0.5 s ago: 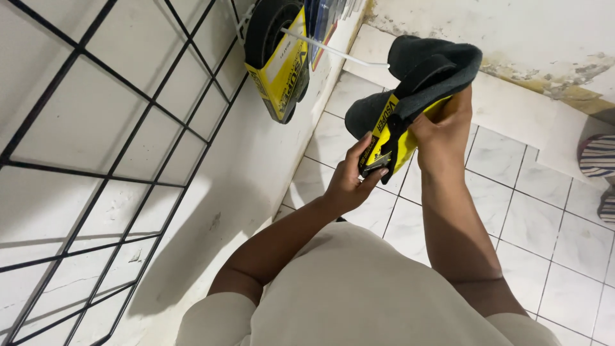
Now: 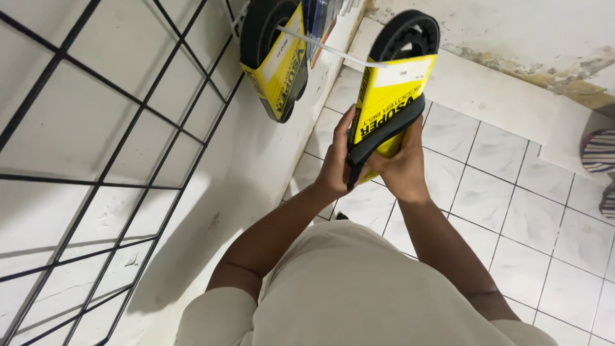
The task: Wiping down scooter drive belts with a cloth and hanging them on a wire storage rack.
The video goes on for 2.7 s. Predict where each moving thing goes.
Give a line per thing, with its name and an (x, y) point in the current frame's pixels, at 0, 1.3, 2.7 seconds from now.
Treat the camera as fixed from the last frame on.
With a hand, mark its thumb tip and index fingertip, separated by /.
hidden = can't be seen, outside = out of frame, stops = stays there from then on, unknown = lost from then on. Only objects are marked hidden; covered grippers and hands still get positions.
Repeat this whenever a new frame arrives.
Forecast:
black scooter belt in yellow sleeve: (392, 91) (402, 120) (385, 106)
dark grey and yellow cloth: (386, 137) (443, 111) (383, 173)
left hand: (373, 157)/(350, 106) (381, 180)/(367, 128) (356, 173)/(340, 117)
right hand: (357, 149)/(397, 108) (418, 112)/(438, 99) (376, 168)/(380, 158)

